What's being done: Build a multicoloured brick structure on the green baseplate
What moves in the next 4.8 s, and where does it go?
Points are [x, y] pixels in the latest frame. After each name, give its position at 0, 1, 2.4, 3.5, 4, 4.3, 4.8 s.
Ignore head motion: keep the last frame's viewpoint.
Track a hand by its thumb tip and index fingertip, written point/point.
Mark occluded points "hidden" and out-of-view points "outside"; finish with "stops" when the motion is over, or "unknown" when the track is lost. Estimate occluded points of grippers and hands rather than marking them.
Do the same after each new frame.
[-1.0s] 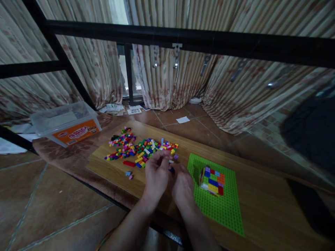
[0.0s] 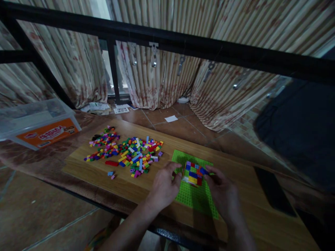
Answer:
dark blue brick: [204, 172] [197, 174] hidden [170, 167] stops
left hand: [179, 174]/[183, 167] [193, 177]/[197, 171] [182, 176]/[188, 162] [187, 182]/[194, 168] [182, 184]/[193, 168] [181, 185]/[193, 168] [179, 185]/[191, 165]
right hand: [205, 174]/[204, 168] [199, 179]/[196, 168] [200, 177]/[200, 173] [200, 181]/[199, 173] [205, 173]/[200, 172] [204, 167]/[199, 167] [202, 167]/[198, 169]

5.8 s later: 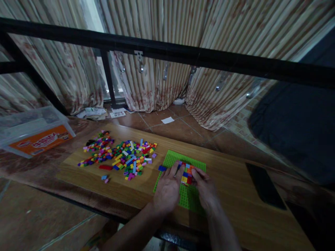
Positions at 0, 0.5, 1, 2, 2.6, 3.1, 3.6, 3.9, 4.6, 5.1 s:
left hand: [174, 184]/[184, 166] [173, 184]/[184, 165] [180, 179]/[183, 161] [184, 179]/[186, 165] stops

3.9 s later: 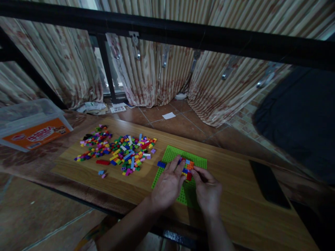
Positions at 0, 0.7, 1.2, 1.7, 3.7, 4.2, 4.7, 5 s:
dark blue brick: [162, 165] [162, 165] [162, 165] [162, 165] hidden [179, 168] [186, 168] [196, 172]
right hand: [194, 171]/[193, 168] [193, 170]/[192, 168] [193, 170]/[192, 169] [191, 169]/[188, 167] [210, 163]/[208, 163] [186, 169]/[184, 163] [189, 171]/[186, 167] [199, 175]/[198, 171]

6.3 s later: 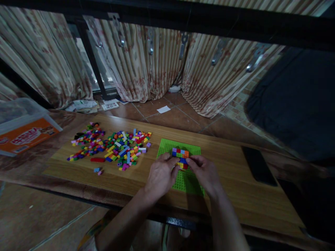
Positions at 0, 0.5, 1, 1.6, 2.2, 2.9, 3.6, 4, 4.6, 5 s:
left hand: [178, 166]/[180, 161] [179, 168]/[182, 166] [178, 168]/[181, 161] [179, 167]/[183, 165] [176, 167]/[181, 162] [163, 164]/[169, 157] [158, 159]/[164, 155] [131, 142]/[135, 140] [91, 139]/[95, 137] [87, 140]/[89, 138]
right hand: [186, 159]/[186, 160] [186, 161]/[187, 163] [184, 163]/[187, 165] [185, 163]/[188, 165] [185, 163]/[188, 167] [179, 161]/[184, 161] [201, 152]/[200, 162] [188, 151]/[186, 157] [147, 160]/[145, 158] [144, 153]/[146, 150]

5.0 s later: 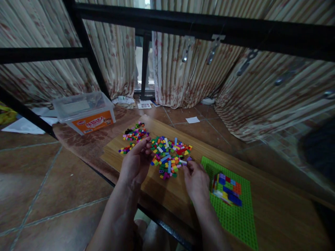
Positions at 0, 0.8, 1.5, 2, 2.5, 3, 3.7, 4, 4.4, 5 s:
light purple brick: [189, 159] [212, 173] [238, 190] [237, 191] [238, 190] [237, 191] [238, 194] [238, 195] stops
left hand: [148, 140]/[149, 138] [148, 143]/[152, 139] [167, 149]/[171, 145] [167, 149]/[171, 146] [165, 149]/[169, 146] [166, 149]/[169, 146] [165, 150]/[169, 146] [166, 150]/[168, 146] [164, 149]/[167, 145] [155, 146]/[158, 143]
right hand: [186, 165]/[186, 162] [191, 162]/[184, 158] [242, 193]/[239, 191] [238, 192]/[237, 193] [238, 191]/[239, 192] [238, 192]/[238, 191] [236, 187]/[235, 186] [236, 187]/[235, 185] [269, 189]/[265, 192] [196, 182]/[192, 178]

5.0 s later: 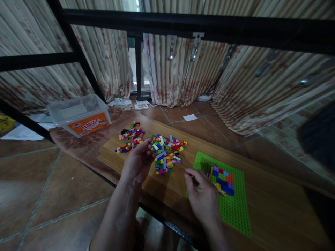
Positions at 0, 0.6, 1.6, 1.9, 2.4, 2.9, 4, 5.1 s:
dark green brick: hidden hidden hidden hidden hidden hidden [151, 141] [207, 174]
left hand: [148, 143]/[151, 141] [139, 141]/[142, 138] [108, 141]/[107, 137] [105, 141]/[104, 137] [107, 142]/[105, 138] [108, 141]/[107, 137] [108, 139]/[107, 136] [207, 175]/[208, 171]
right hand: [189, 175]/[185, 172] [176, 172]/[172, 168] [123, 191]/[123, 171] [132, 184]/[137, 165] [144, 170]/[144, 161] [148, 168]/[147, 161] [150, 144]/[148, 137] [209, 182]/[208, 168]

